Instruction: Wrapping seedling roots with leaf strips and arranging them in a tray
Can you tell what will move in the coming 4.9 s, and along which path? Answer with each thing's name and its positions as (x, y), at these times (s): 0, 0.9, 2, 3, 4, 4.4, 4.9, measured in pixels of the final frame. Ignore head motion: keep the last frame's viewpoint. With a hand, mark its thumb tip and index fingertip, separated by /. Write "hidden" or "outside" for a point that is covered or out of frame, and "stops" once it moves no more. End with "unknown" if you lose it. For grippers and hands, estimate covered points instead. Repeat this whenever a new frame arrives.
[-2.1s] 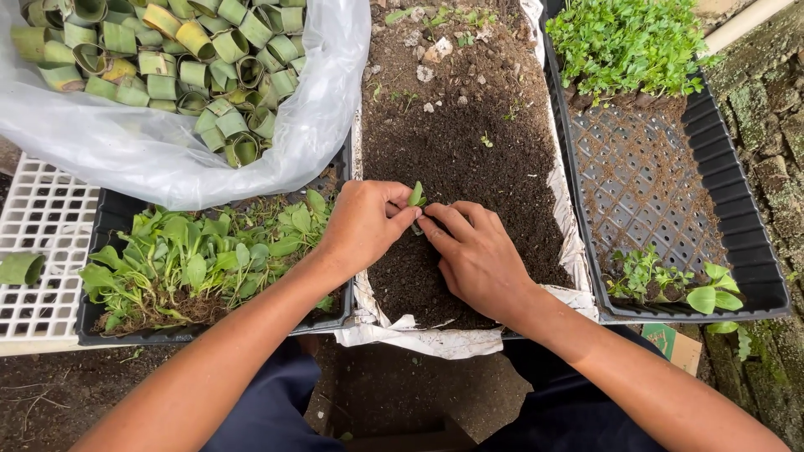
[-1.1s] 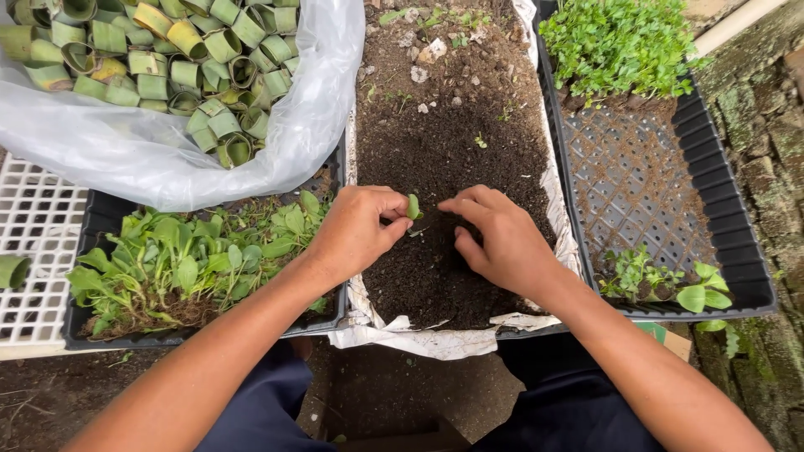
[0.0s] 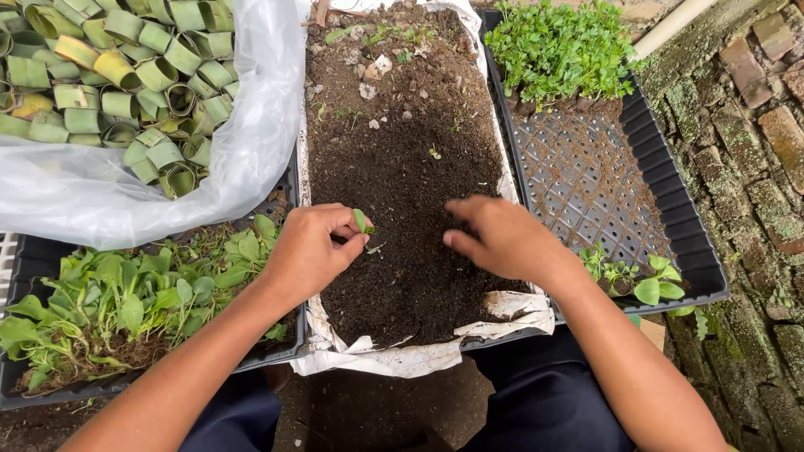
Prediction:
small green seedling: (361, 222) (359, 219) (359, 220) (369, 210) (381, 192) (393, 200) (415, 211)
rolled leaf-strip ring: (373, 244) (373, 244) (370, 247) (373, 243) (385, 233) (391, 239) (398, 250)
left hand: (364, 236)/(366, 235) (362, 235)/(364, 238) (362, 236)/(361, 237) (357, 250)/(361, 216) (378, 229)/(379, 215) (385, 239)/(384, 223) (389, 241)/(396, 233)
right hand: (445, 233)/(448, 205) (406, 239)/(391, 219) (399, 267)/(372, 243) (383, 255)/(379, 230) (421, 244)/(404, 232) (425, 222)/(412, 208) (405, 231)/(390, 225)

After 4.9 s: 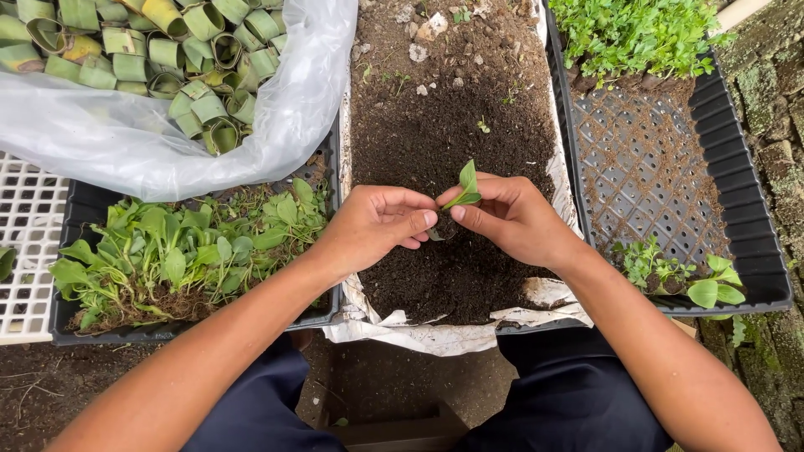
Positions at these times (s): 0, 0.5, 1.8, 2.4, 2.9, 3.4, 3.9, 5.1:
small green seedling: (464, 188) (449, 198) (427, 189) (435, 199) (429, 206) (426, 224) (412, 216) (404, 205)
left hand: (434, 218)/(440, 210) (434, 223)/(442, 213) (433, 215)/(439, 210) (427, 210)/(443, 201) (434, 219)/(440, 212) (426, 223)/(442, 221) (417, 214)/(432, 211) (411, 211)/(428, 200)
right hand: (452, 208)/(436, 201) (440, 221)/(431, 217) (462, 209)/(451, 191) (436, 217)/(426, 189) (436, 218)/(425, 207) (437, 214)/(426, 208) (438, 220)/(425, 203) (433, 237)/(423, 199)

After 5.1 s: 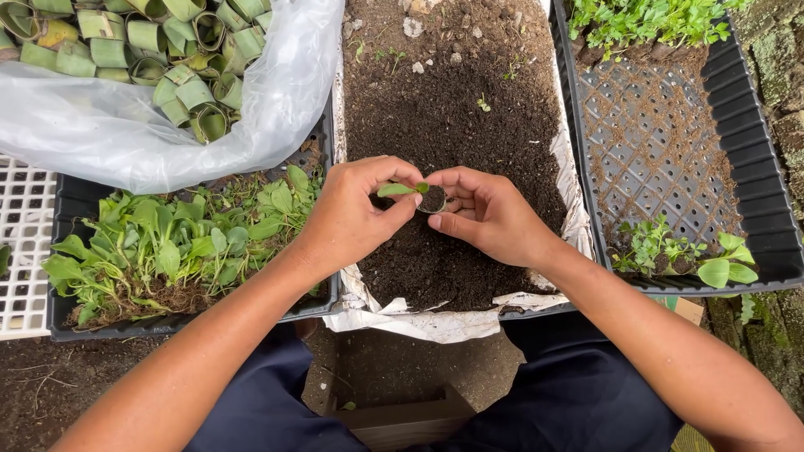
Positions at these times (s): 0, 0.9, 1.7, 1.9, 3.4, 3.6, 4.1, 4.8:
small green seedling: (402, 190) (404, 170) (789, 153) (800, 198) hidden hidden (744, 241) (744, 241)
rolled leaf-strip ring: (431, 201) (430, 205) (743, 190) (774, 228) hidden hidden hidden hidden
rolled leaf-strip ring: hidden hidden hidden hidden hidden hidden (89, 55) (439, 211)
left hand: (409, 196)/(426, 183) (423, 208)/(412, 168) (423, 210)/(423, 173) (427, 209)/(427, 173) (371, 175)/(394, 146) (163, 47)/(155, 9) (111, 58)/(104, 57) (422, 211)/(413, 217)
right hand: (433, 221)/(423, 182) (426, 224)/(425, 182) (731, 210)/(732, 193) (771, 245)/(769, 222) (475, 210)/(458, 193) (471, 216)/(460, 202) (474, 225)/(465, 210) (456, 215)/(438, 193)

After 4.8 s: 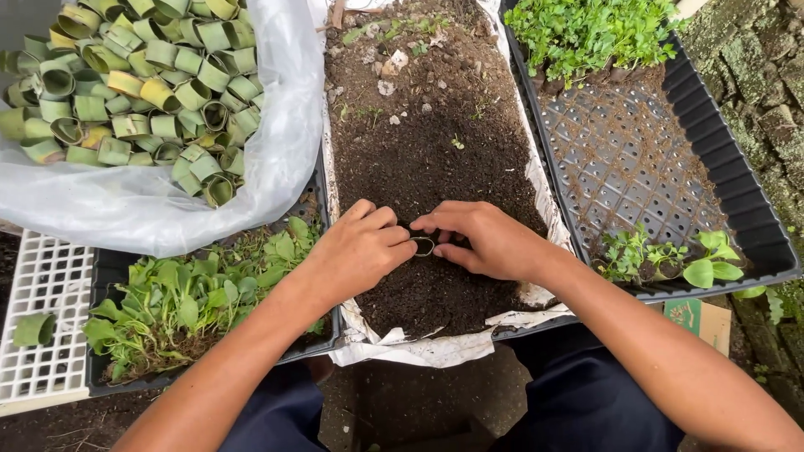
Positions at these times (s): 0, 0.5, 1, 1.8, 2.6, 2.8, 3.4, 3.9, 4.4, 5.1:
rolled leaf-strip ring: (421, 246) (410, 247) (413, 248) (413, 247) (412, 247) (412, 247) (412, 247) (412, 247) (412, 247) (400, 228)
broad-leaved green seedling: hidden hidden hidden hidden (75, 251) (174, 199) (411, 195) (372, 196) (404, 202) (371, 195)
left hand: (408, 247)/(401, 253) (374, 222)/(391, 220) (147, 228)/(145, 212) (189, 312)/(182, 314) (128, 278)/(108, 273) (203, 236)/(183, 235) (415, 217)/(423, 211) (371, 186)/(380, 205) (397, 199)/(411, 200) (360, 192)/(375, 189)
right hand: (437, 248)/(418, 230) (417, 261)/(406, 237) (416, 261)/(416, 237) (426, 259)/(417, 225) (430, 254)/(423, 219) (436, 233)/(430, 206) (394, 238)/(385, 250) (403, 226)/(393, 223) (436, 225)/(430, 214) (408, 241)/(397, 226)

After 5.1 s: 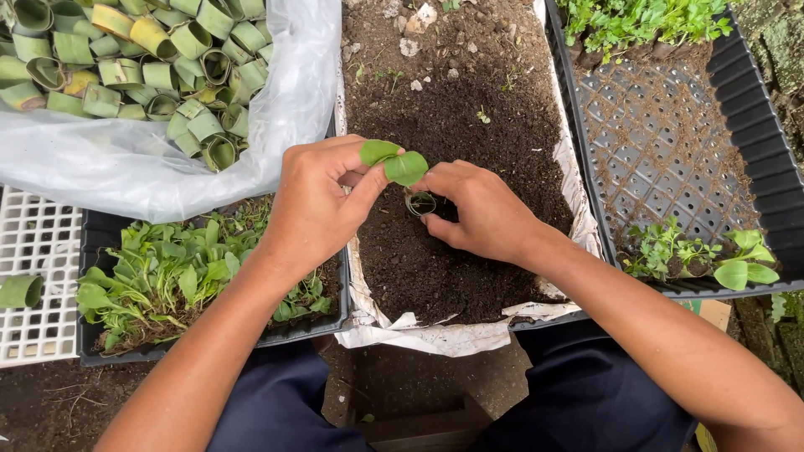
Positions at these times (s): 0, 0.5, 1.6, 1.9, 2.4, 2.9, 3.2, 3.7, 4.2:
broad-leaved green seedling: (396, 163) (423, 188) (424, 181) (422, 178) (414, 170) (413, 173) (411, 173) (414, 174) (418, 180)
left hand: (384, 160)/(401, 158) (409, 184)/(429, 174) (409, 178)/(422, 168) (405, 178)/(418, 168) (404, 172)/(412, 165) (400, 172)/(407, 164) (402, 170)/(409, 162) (403, 173)/(411, 164) (405, 177)/(415, 169)
right hand: (427, 216)/(416, 199) (433, 219)/(417, 200) (454, 293)/(454, 238) (465, 257)/(450, 236) (437, 217)/(429, 180) (449, 217)/(426, 177) (444, 244)/(417, 194) (451, 233)/(423, 200) (453, 232)/(419, 200)

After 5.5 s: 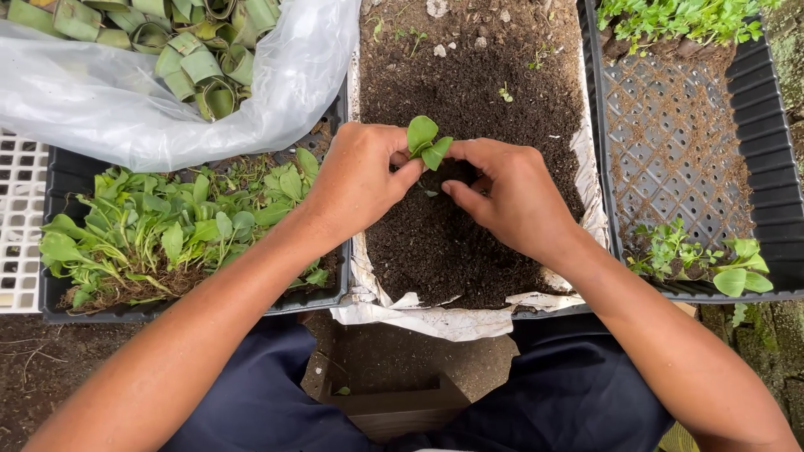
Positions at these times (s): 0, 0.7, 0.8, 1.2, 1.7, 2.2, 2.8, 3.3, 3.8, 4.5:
rolled leaf-strip ring: (431, 186) (430, 185) (429, 184) (429, 187) (431, 188) (431, 186) (437, 183) (433, 190) (437, 173) (428, 167)
broad-leaved green seedling: (427, 143) (427, 145) (427, 146) (426, 149) (424, 149) (425, 149) (431, 156) (424, 157) (432, 147) (414, 122)
left hand: (422, 160)/(426, 158) (422, 157)/(427, 160) (423, 158)/(428, 162) (423, 160)/(424, 162) (420, 162)/(423, 166) (421, 162)/(426, 168) (431, 194)/(418, 162) (455, 176)/(435, 151) (468, 170)/(440, 138) (431, 151)/(440, 142)
right hand: (449, 186)/(441, 155) (459, 221)/(426, 178) (462, 221)/(426, 180) (467, 219)/(428, 185) (470, 215)/(428, 177) (442, 202)/(431, 165) (446, 189)/(442, 160) (440, 193)/(439, 163) (436, 176)/(448, 151) (437, 244)/(435, 219)

